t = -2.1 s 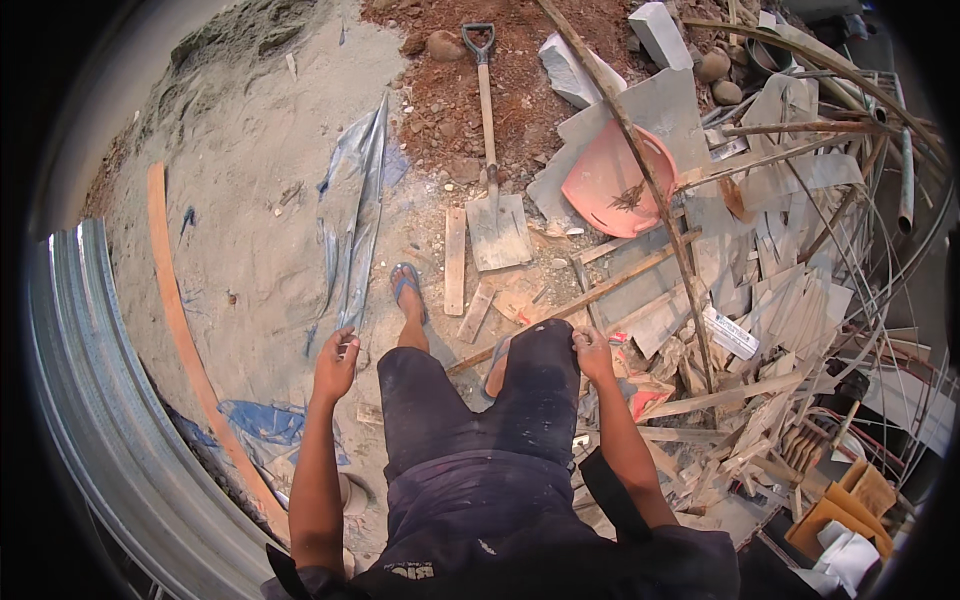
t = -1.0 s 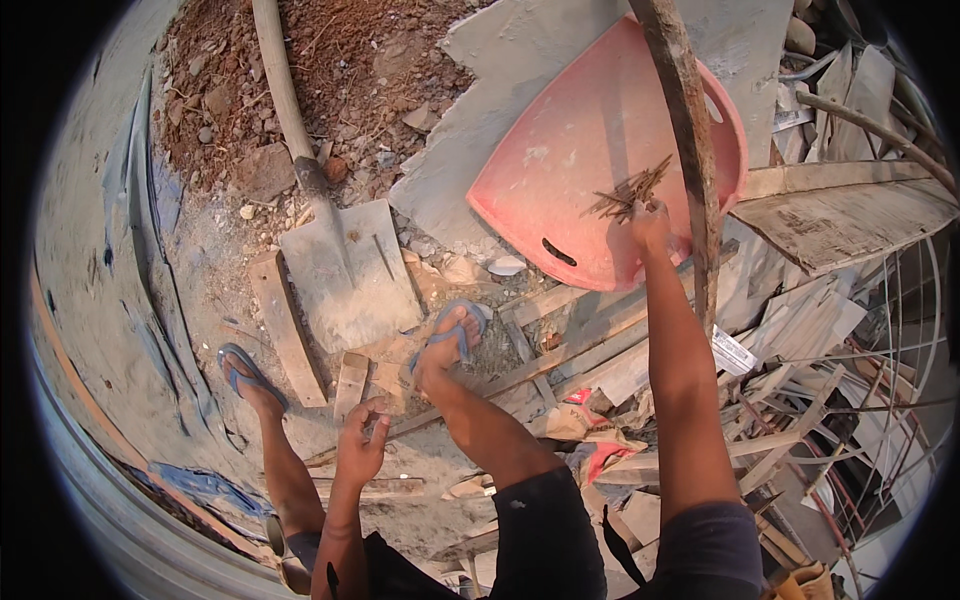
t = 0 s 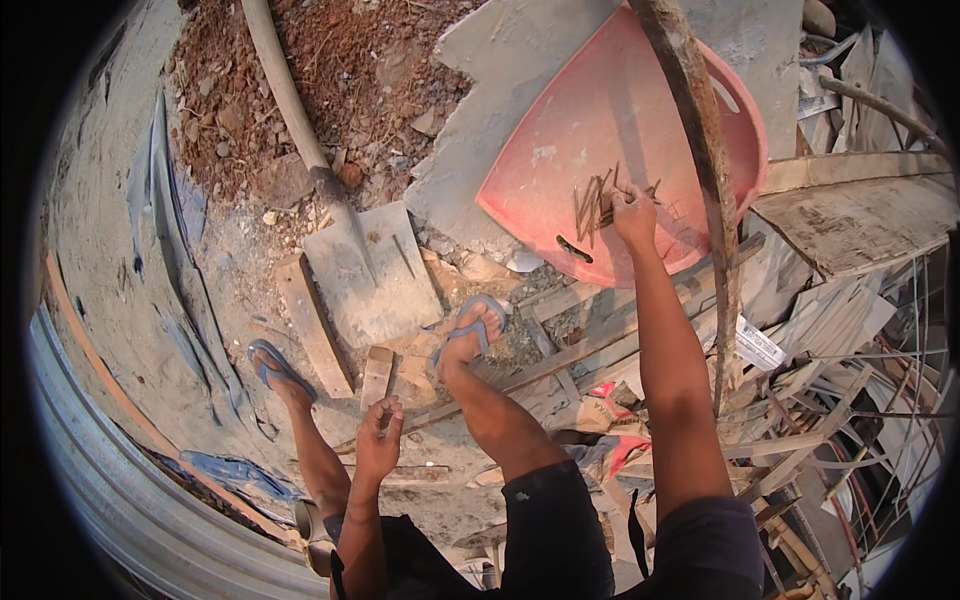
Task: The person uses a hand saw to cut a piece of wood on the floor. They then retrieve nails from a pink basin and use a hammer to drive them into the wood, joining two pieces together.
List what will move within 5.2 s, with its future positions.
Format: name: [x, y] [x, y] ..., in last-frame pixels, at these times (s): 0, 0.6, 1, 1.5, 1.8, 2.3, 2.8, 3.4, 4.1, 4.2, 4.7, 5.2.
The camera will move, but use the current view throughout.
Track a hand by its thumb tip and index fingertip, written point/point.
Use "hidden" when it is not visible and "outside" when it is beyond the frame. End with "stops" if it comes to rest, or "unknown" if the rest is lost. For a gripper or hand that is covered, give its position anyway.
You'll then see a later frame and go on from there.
small bunch of rusty nails: [612, 201] [613, 206] [627, 208] [642, 209] [643, 209] [640, 207] [631, 209] [636, 222] [653, 206] [651, 212] [657, 228] [472, 440]
left hand: [398, 414]/[395, 401] [409, 419]/[406, 409] [411, 419]/[408, 410] [412, 416]/[409, 407] [417, 417]/[415, 408] [414, 419]/[411, 412] [419, 424]/[416, 415] [425, 424]/[420, 415] [424, 424]/[420, 414] [423, 425]/[420, 415] [419, 435]/[416, 422] [397, 476]/[405, 455]
right hand: [614, 188]/[622, 188] [618, 189]/[621, 188] [642, 220]/[641, 203] [667, 199]/[665, 188] [649, 205]/[654, 204] [653, 222]/[652, 211] [639, 223]/[638, 207] [641, 231]/[645, 225] [645, 219]/[651, 207] [641, 224]/[649, 212] [647, 234]/[641, 229] [474, 433]/[461, 433]

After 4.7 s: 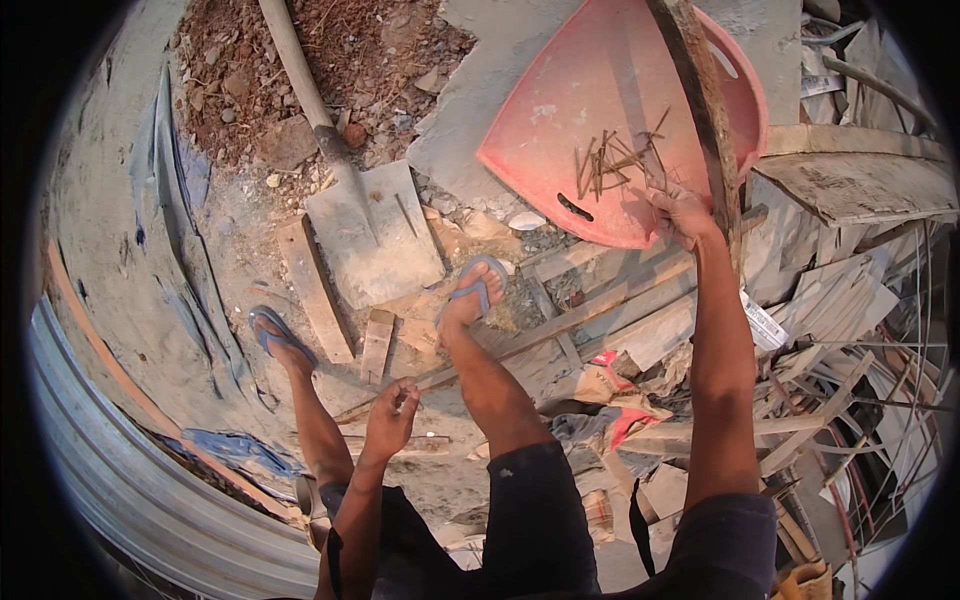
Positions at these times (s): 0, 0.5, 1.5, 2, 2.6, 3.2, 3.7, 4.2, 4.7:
small bunch of rusty nails: [655, 186] [473, 379] outside outside [582, 565] [625, 565] [665, 545] hidden hidden
left hand: [417, 394]/[414, 382] [392, 430]/[402, 410] outside outside [574, 569]/[573, 565] [624, 571]/[624, 563] [664, 547]/[661, 546] [713, 509]/[712, 505] [762, 472]/[761, 469]
right hand: [646, 193]/[640, 189] [471, 385]/[458, 385] outside outside [503, 590]/[500, 587] [619, 568]/[618, 562] [662, 549]/[662, 546] [701, 509]/[697, 507] [712, 477]/[709, 477]

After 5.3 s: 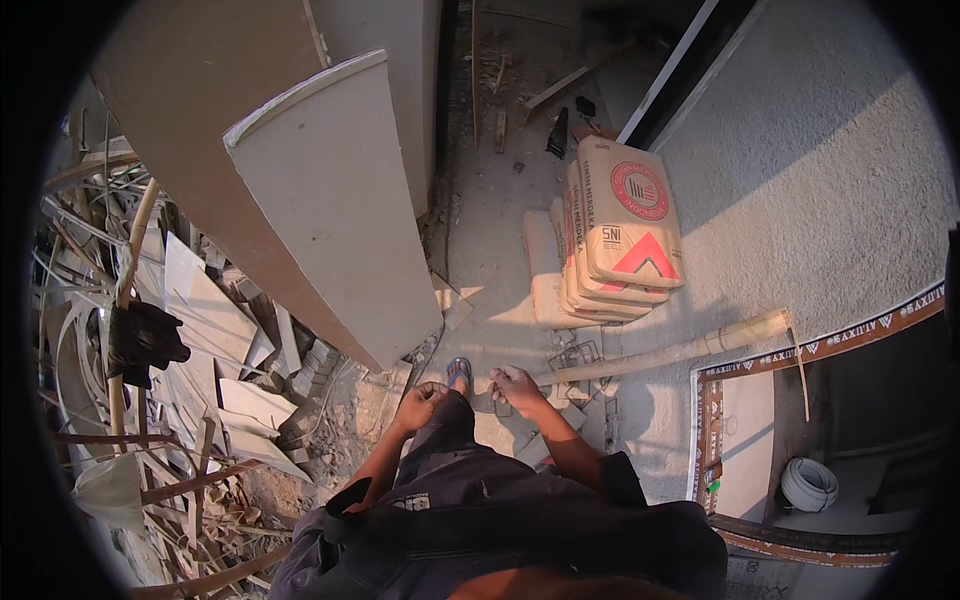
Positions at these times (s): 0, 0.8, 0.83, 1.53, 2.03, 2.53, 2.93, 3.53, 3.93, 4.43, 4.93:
small bunch of rusty nails: [437, 393] [487, 129] [489, 125] [515, 73] hidden hidden hidden hidden hidden hidden hidden
orange-handled hammer: hidden [589, 126] [589, 126] [589, 126] [589, 126] [586, 137] [613, 102] [588, 62] [591, 73] [595, 76] [583, 76]
left hand: [445, 390]/[446, 395] [491, 135]/[489, 137] [486, 127]/[484, 130] [516, 69]/[514, 74] [522, 65]/[520, 67] [553, 83]/[553, 85] [558, 82]/[553, 85] [577, 87]/[566, 91] [584, 89]/[572, 89] [588, 93]/[579, 90] [564, 89]/[559, 84]
right hand: [492, 367]/[491, 375] [550, 121]/[550, 127] [556, 114]/[557, 120] [609, 98]/[610, 104] [594, 111]/[598, 118] [582, 137]/[585, 142] [611, 103]/[613, 106] [591, 63]/[592, 63] [600, 72]/[593, 72] [604, 77]/[597, 74] [591, 79]/[585, 74]

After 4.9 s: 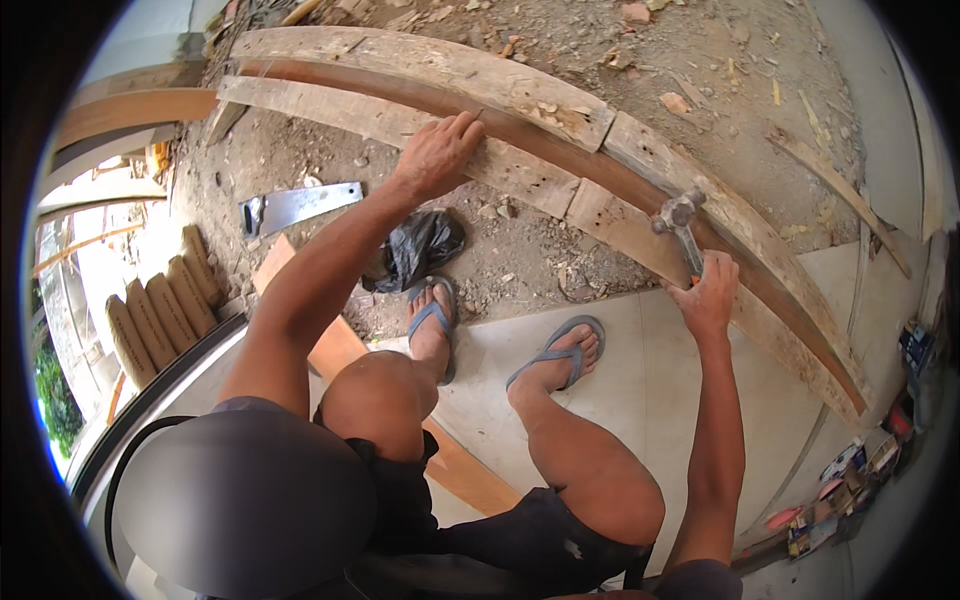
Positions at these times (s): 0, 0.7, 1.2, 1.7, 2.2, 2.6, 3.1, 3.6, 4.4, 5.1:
small bunch of rusty nails: hidden hidden [611, 157] [615, 149] [610, 147] [593, 180] [606, 197] [613, 209] [613, 205] hidden
orange-handled hammer: [690, 249] [683, 249] [680, 278] [677, 280] [662, 270] [659, 279] [651, 291] [652, 296] [623, 289] [661, 314]
left hand: [466, 164]/[476, 135] [544, 135]/[557, 121] [617, 160]/[612, 155] [620, 164]/[617, 153] [617, 161]/[611, 152] [602, 196]/[604, 187] [606, 205]/[610, 197] [609, 218]/[606, 205] [608, 213]/[606, 203] [603, 217]/[601, 210]
right hand: [675, 284]/[700, 257] [666, 260]/[699, 254] [654, 269]/[666, 269] [662, 273]/[653, 270] [644, 263]/[641, 266] [643, 275]/[636, 273] [638, 289]/[625, 285] [645, 296]/[644, 285] [616, 284]/[614, 276] [667, 306]/[660, 297]

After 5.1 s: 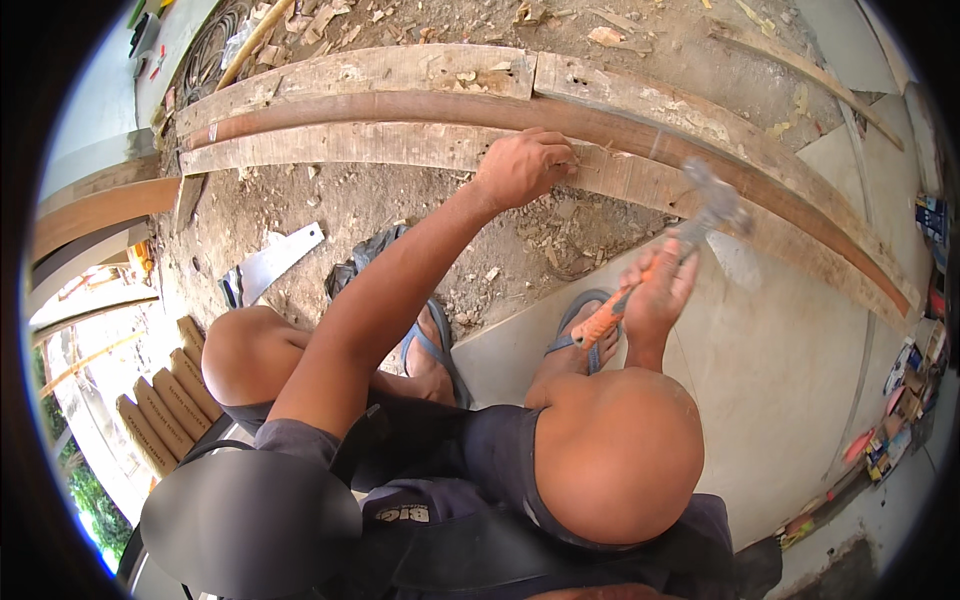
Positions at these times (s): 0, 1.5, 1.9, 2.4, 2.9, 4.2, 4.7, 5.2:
orange-handled hammer: [670, 255] [642, 251] [735, 301] [703, 268] [706, 246] [743, 301] [898, 188] hidden
left hand: [571, 174]/[567, 169] [439, 164]/[444, 114] [431, 162]/[436, 121] [430, 168]/[437, 122] [435, 165]/[444, 122] [435, 165]/[446, 119] [439, 168]/[448, 123] [434, 161]/[438, 142]
right hand: [673, 241]/[662, 236] [639, 230]/[633, 235] [778, 288]/[758, 283] [721, 237]/[705, 242] [716, 218]/[705, 228] [787, 293]/[759, 297] unknown

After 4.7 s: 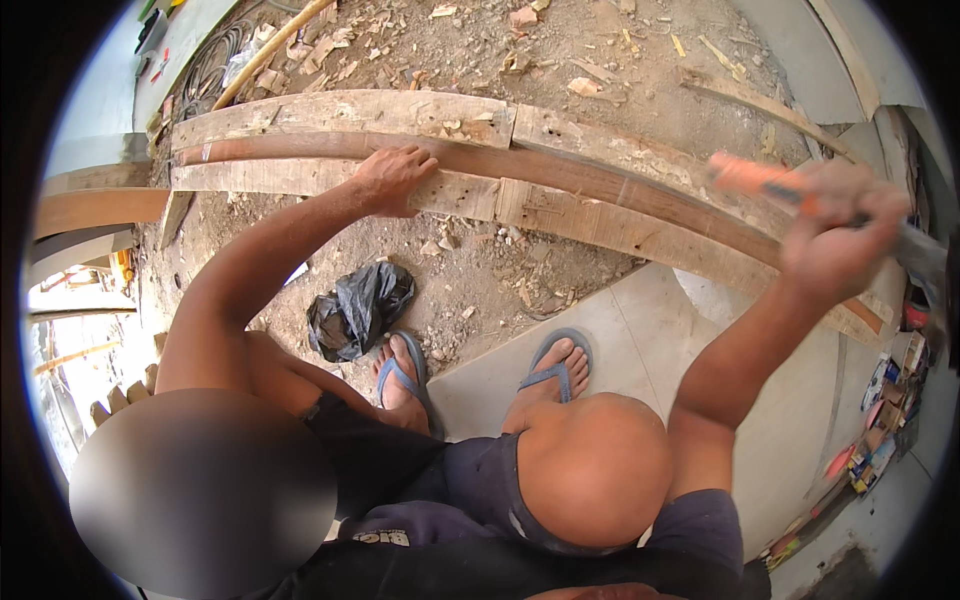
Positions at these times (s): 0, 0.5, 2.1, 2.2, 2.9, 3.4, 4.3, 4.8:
orange-handled hammer: [840, 210] outside [682, 305] [695, 312] [602, 305] [674, 328] [672, 290] [625, 294]
left hand: [415, 213]/[425, 169] [411, 206]/[415, 188] [409, 198]/[420, 168] stops

